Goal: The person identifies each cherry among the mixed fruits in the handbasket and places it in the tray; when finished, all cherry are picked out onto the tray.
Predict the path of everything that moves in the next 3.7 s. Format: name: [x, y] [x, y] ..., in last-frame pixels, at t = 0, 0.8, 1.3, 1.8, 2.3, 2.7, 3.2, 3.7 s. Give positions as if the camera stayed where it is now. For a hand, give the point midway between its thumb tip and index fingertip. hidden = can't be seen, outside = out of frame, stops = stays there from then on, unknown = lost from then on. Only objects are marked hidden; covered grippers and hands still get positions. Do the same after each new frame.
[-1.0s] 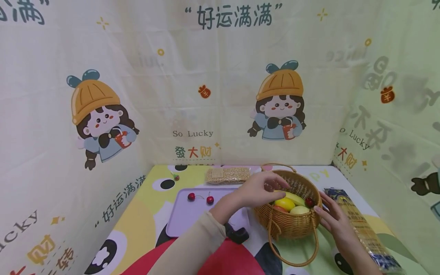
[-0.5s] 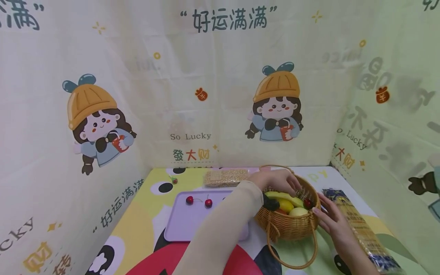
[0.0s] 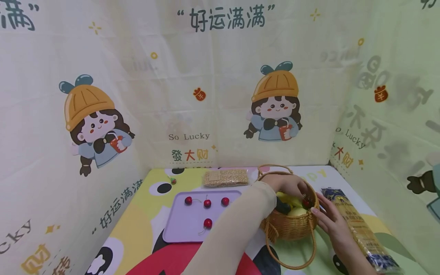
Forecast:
dark red cherry: [307, 204] [306, 202] [299, 195] [286, 189] [258, 196] [227, 207] [194, 214] [186, 223]
left hand: [310, 202] [311, 205] [302, 199] [289, 194] [262, 199] [228, 209] [195, 217] [188, 226]

